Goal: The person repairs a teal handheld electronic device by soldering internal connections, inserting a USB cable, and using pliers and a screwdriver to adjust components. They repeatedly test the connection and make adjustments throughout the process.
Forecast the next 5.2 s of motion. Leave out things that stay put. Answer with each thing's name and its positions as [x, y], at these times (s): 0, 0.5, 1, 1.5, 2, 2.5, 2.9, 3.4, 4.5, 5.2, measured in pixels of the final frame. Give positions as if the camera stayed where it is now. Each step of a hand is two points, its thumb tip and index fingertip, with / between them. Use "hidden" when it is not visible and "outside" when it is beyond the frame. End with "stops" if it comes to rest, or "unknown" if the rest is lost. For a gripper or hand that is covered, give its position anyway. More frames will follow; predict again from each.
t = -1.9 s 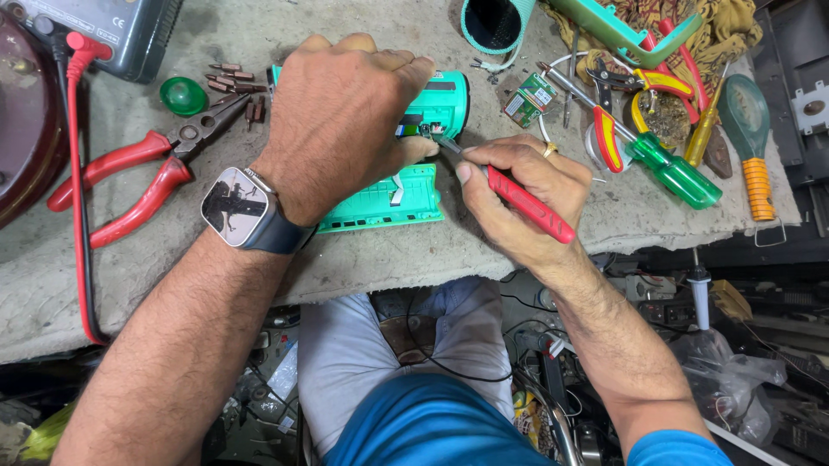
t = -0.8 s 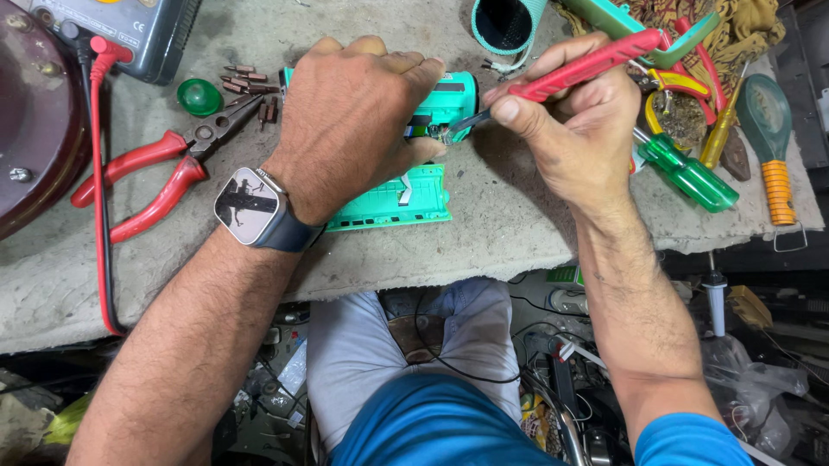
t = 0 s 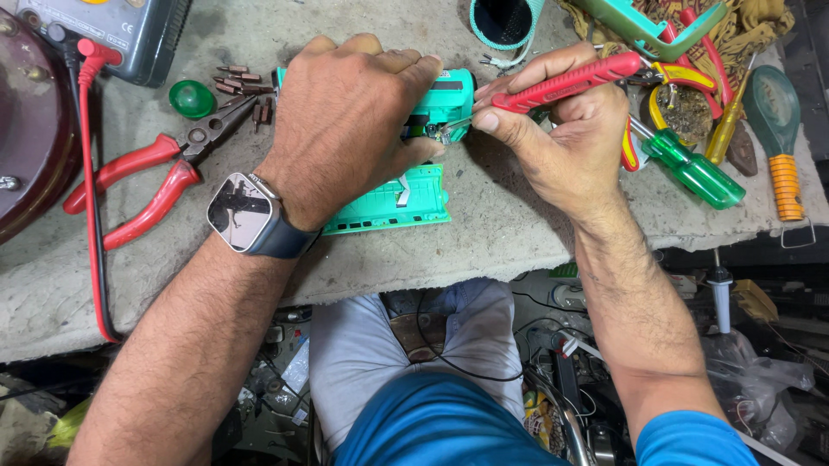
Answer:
red-handled craft knife: [551, 89] [549, 91] [556, 91] [588, 90] [553, 104] [550, 110] [562, 115] [801, 175] outside hidden
right hand: [482, 116]/[524, 90] [479, 117]/[523, 91] [484, 113]/[528, 87] [511, 106]/[559, 79] [481, 122]/[526, 100] [479, 123]/[524, 104] [488, 126]/[537, 100] [740, 146]/[786, 146] [809, 135]/[824, 138] unknown

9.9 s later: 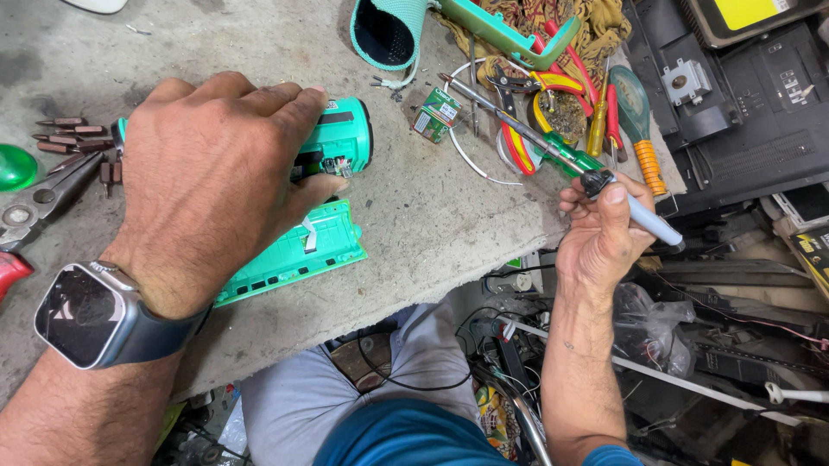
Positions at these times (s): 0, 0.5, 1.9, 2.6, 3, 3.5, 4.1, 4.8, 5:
gray-blue soldering iron: [602, 188] [601, 187] [598, 183] [594, 183] [592, 180] [643, 175] [598, 225] [494, 240] [487, 240]
left hand: [326, 191]/[312, 98] [326, 191]/[312, 96] [326, 191]/[308, 99] [327, 193]/[309, 98] [328, 194]/[310, 99] [337, 190]/[301, 115] [335, 187]/[306, 123] stops
right hand: [619, 192]/[613, 178] [618, 190]/[612, 178] [614, 186]/[611, 175] [610, 185]/[607, 174] [607, 183]/[604, 173] [675, 177]/[646, 183] [582, 258]/[630, 205] [505, 264]/[477, 227] [495, 255]/[479, 228]

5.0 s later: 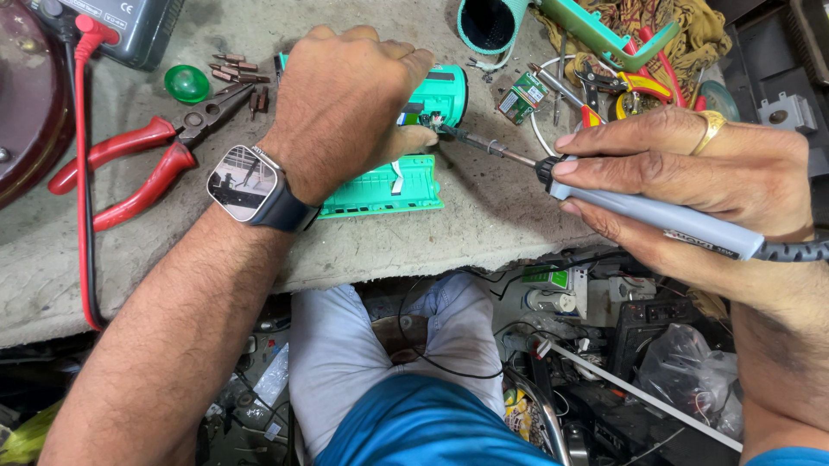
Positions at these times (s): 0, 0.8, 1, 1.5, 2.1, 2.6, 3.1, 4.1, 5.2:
gray-blue soldering iron: [570, 183] [544, 175] [534, 171] [519, 165] [516, 162] [531, 132] [555, 148] [780, 276] [744, 265]
teal cylindrical device body: [422, 98] [424, 97] [425, 98] [425, 97] [425, 98] [424, 96] [422, 96] [416, 101] [406, 108]
right hand: [574, 199]/[566, 166] [563, 201]/[549, 166] [567, 204]/[549, 167] [554, 198]/[542, 163] [556, 191]/[542, 156] [545, 159]/[536, 118] [559, 174]/[555, 134] [805, 345]/[790, 320] [662, 253]/[713, 262]

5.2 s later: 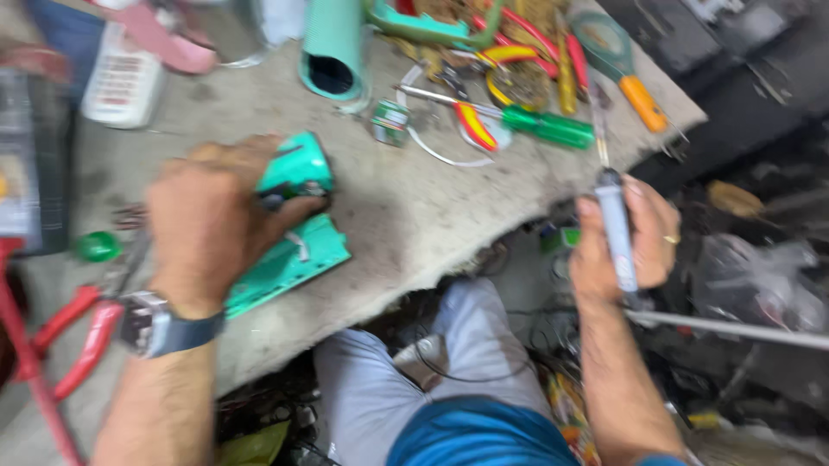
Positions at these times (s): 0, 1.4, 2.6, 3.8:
gray-blue soldering iron: [610, 197] [750, 258] [613, 188] [613, 188]
left hand: [313, 203]/[274, 150] [303, 219]/[276, 159] [315, 203]/[278, 143] [306, 205]/[276, 136]
right hand: [585, 196]/[629, 188] [775, 248]/[735, 259] [601, 197]/[600, 211] [331, 190]/[341, 141]

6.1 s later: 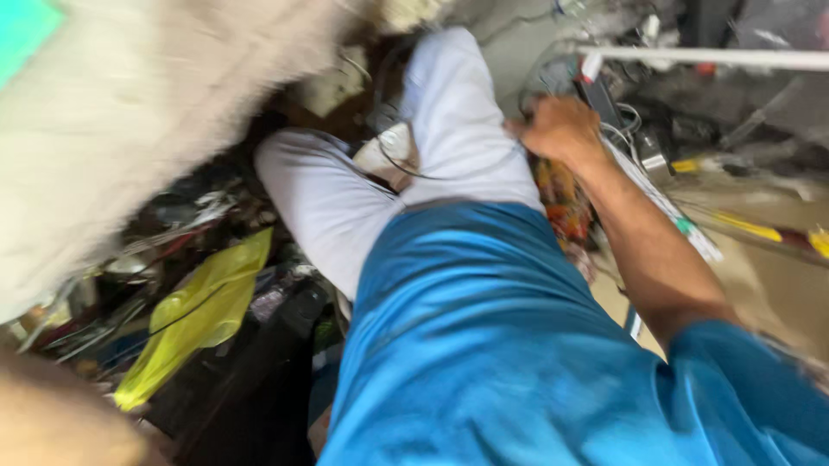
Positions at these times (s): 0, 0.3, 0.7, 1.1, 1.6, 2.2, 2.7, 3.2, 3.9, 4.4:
teal plastic cover panel: [23, 32] [23, 32] [23, 32] [23, 32] outside outside outside outside outside outside
black USB cable: [440, 176] [458, 164] [394, 159] outside [300, 88] outside outside [325, 20] [314, 71] [320, 68]
right hand: [509, 120]/[532, 117] [497, 117]/[522, 85] [445, 115]/[431, 76] outside outside unknown

